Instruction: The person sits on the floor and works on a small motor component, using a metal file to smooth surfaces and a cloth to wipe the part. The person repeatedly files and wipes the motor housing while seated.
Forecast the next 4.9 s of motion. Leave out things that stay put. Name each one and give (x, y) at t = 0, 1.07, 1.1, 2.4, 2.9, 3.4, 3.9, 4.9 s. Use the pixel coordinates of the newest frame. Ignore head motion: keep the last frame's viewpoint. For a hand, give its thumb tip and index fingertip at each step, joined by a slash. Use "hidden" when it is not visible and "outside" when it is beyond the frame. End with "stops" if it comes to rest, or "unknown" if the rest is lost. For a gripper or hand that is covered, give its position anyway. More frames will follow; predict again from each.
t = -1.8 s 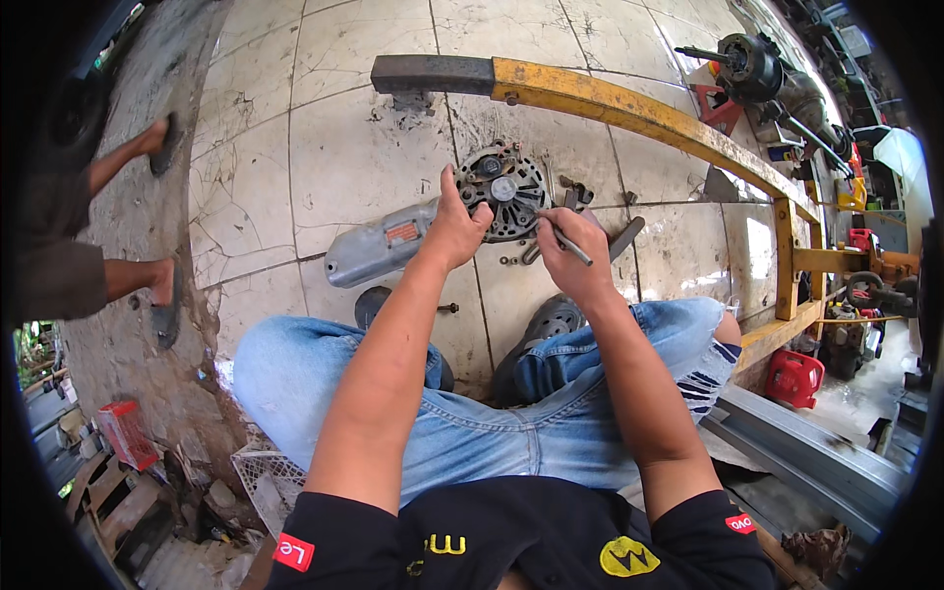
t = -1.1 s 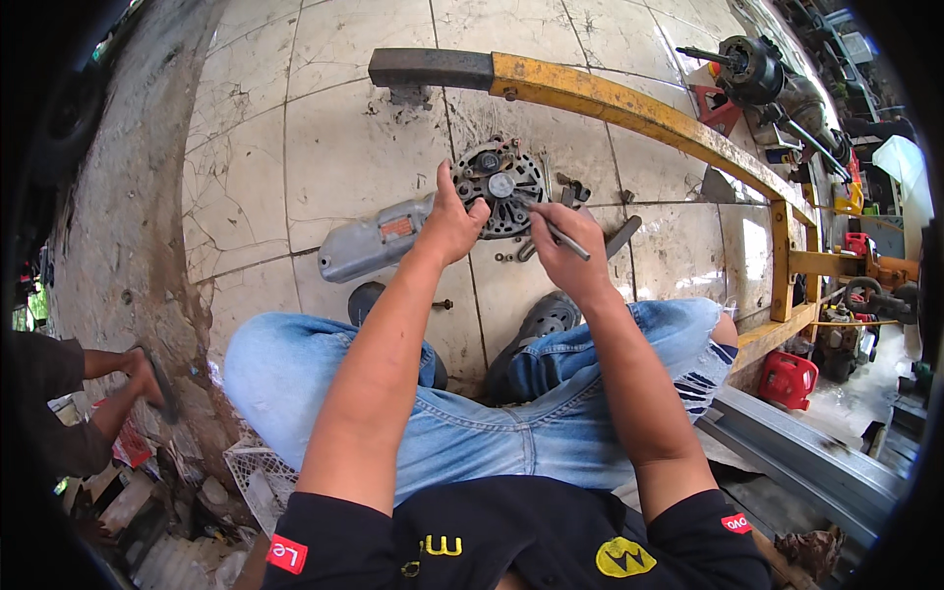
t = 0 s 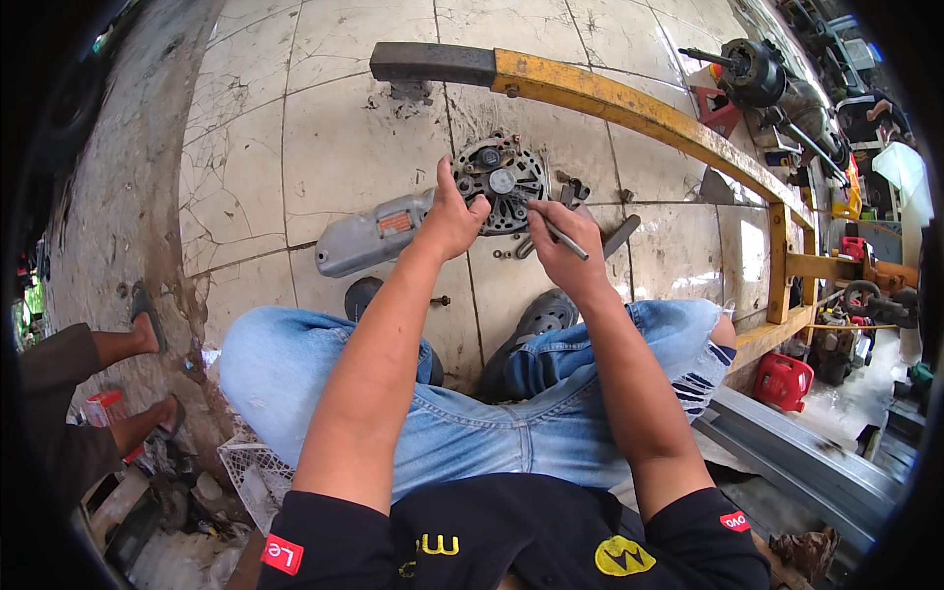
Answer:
thin metal file: (559, 233) (607, 230) (602, 229) (532, 204) (540, 225) (537, 220) (553, 220) (543, 210)
left hand: (481, 198)/(438, 158) (481, 198)/(438, 162) (482, 196)/(439, 162) (469, 171)/(442, 176) stops
right hand: (540, 212)/(540, 204) (590, 211)/(577, 208) (583, 212)/(573, 208) (540, 234)/(534, 202) (552, 268)/(544, 233) (560, 256)/(541, 223) (584, 248)/(558, 224) (580, 248)/(553, 220)

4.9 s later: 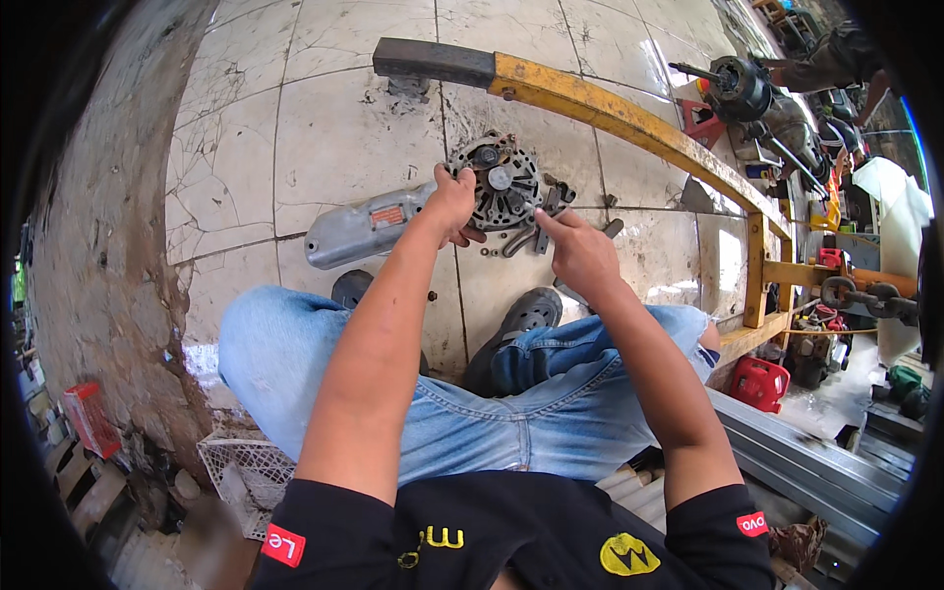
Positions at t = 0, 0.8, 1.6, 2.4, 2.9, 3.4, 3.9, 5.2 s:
thin metal file: (533, 209) (531, 209) (532, 211) (537, 212) (578, 239) (523, 210) (520, 214) (545, 207)
right hand: (568, 247)/(543, 219) (564, 243)/(540, 216) (568, 242)/(545, 214) (570, 244)/(546, 218) (591, 252)/(573, 229) (546, 241)/(531, 213) (540, 252)/(523, 220) (556, 237)/(552, 210)

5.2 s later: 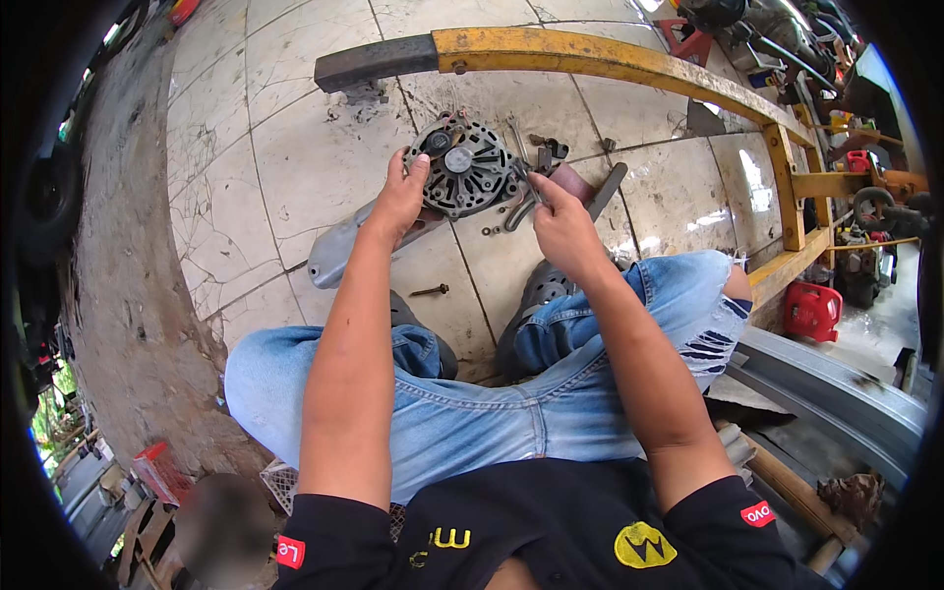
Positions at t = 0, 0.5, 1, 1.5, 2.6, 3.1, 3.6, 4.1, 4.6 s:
thin metal file: (524, 173) (478, 194) (492, 170) (481, 170) (479, 190) (492, 172) (566, 168) (498, 178) (498, 178)
right hand: (543, 201)/(533, 173) (500, 219)/(483, 190) (503, 203)/(488, 172) (503, 208)/(488, 179) (500, 216)/(484, 190) (510, 208)/(492, 182) (573, 184)/(557, 161) (528, 207)/(510, 192) (518, 209)/(511, 211)

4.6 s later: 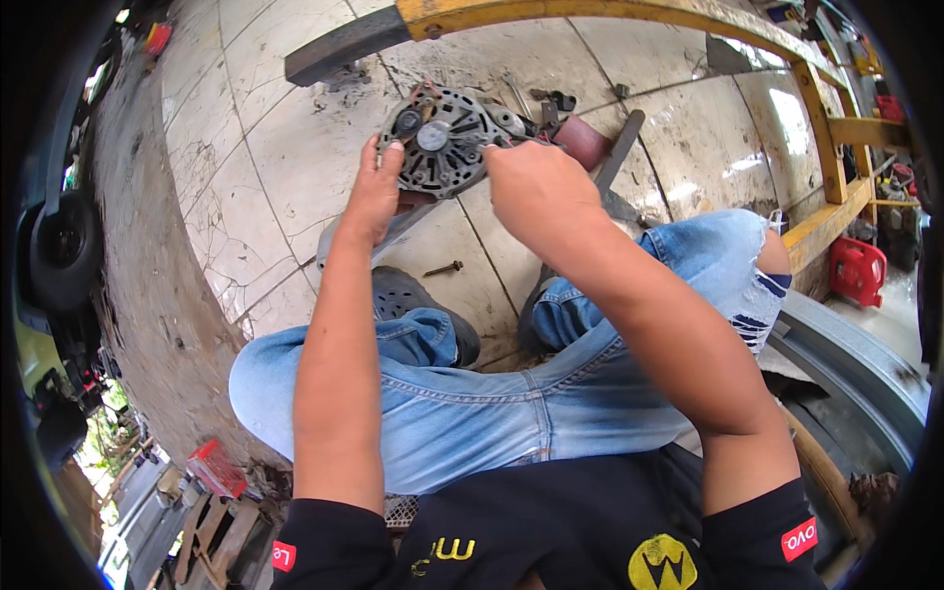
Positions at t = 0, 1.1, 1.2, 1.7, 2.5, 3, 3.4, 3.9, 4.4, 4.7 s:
round metal alternator: (438, 140) (458, 133) stops
thin metal file: (482, 149) (475, 148) (463, 151) (478, 144) (485, 137) (475, 145) (489, 129) (509, 109) (502, 134) (494, 145)
left hand: (399, 139)/(383, 134) (419, 137)/(402, 138) (420, 137)/(404, 139) (428, 143)/(403, 152) (440, 147)/(406, 162) (435, 146)/(404, 167) (438, 149)/(406, 169) (435, 150)/(403, 167) stops
right hand: (507, 181)/(504, 182) (515, 168)/(507, 157) (510, 171)/(501, 158) (518, 168)/(495, 144) (528, 160)/(507, 138) (521, 165)/(500, 144) (571, 142)/(552, 121) (553, 142)/(536, 122) (552, 151)/(527, 132) (550, 156)/(522, 137)

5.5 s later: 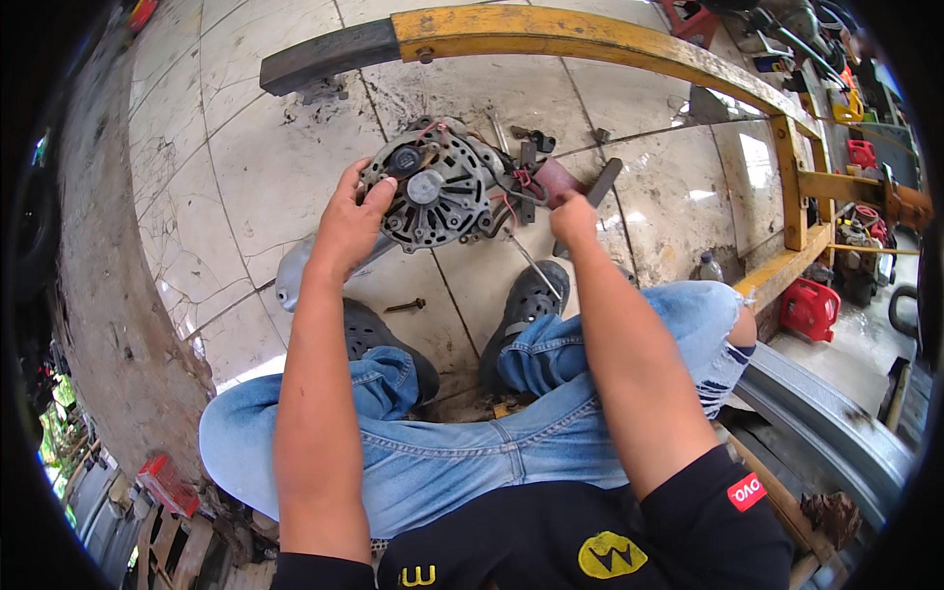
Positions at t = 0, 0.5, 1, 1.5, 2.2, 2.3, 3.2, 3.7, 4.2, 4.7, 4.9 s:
round metal alternator: (431, 187) (434, 191) (431, 187) (439, 183) (441, 189) (441, 189) (442, 184) (441, 183) (437, 178) (451, 180) (448, 181)
maroon sandpaper with grey backing: (556, 181) (548, 177) (571, 141) (493, 203) (406, 203) (407, 201) (411, 201) (415, 193) (412, 179) (413, 170) (409, 191)
left hand: (393, 179)/(373, 162) (399, 180)/(374, 154) (401, 173)/(371, 147) (447, 240)/(371, 156) (471, 237)/(388, 156) (471, 237)/(388, 156) (465, 228)/(390, 154) stops
right hand: (558, 210)/(557, 196) (559, 201)/(567, 171) (561, 164)/(579, 144) (498, 165)/(506, 135) (486, 214)/(444, 178) (487, 214)/(446, 176) (447, 231)/(463, 165) (457, 218)/(460, 167) (452, 211)/(455, 160) (481, 183)/(467, 149) (482, 195)/(466, 168)

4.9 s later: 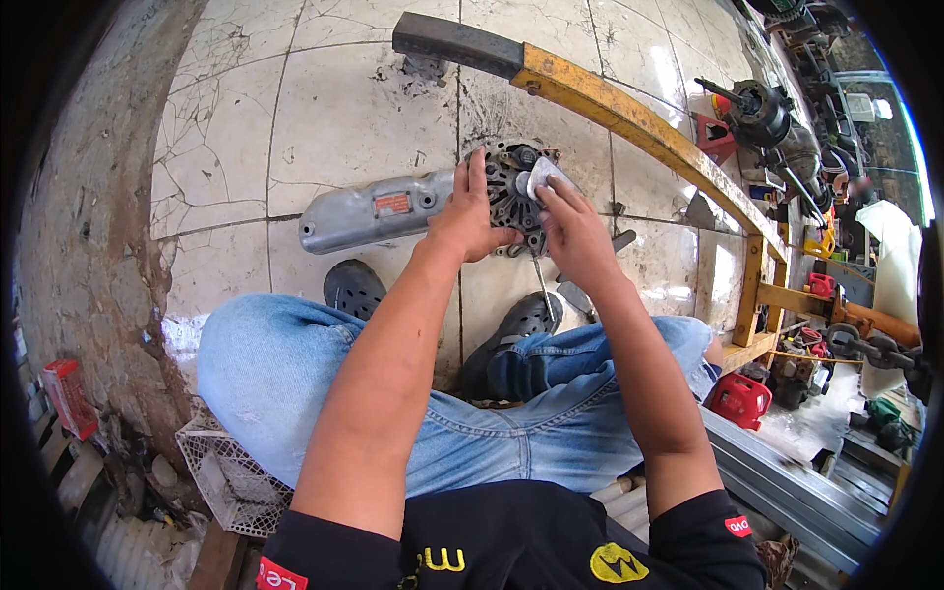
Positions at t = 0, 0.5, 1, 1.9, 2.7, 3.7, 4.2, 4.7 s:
right hand: (552, 211)/(547, 186) (542, 212)/(536, 178) (547, 222)/(536, 175) (544, 219)/(538, 172) (538, 227)/(531, 181) (534, 227)/(531, 182) (530, 221)/(528, 168) (538, 223)/(533, 173)

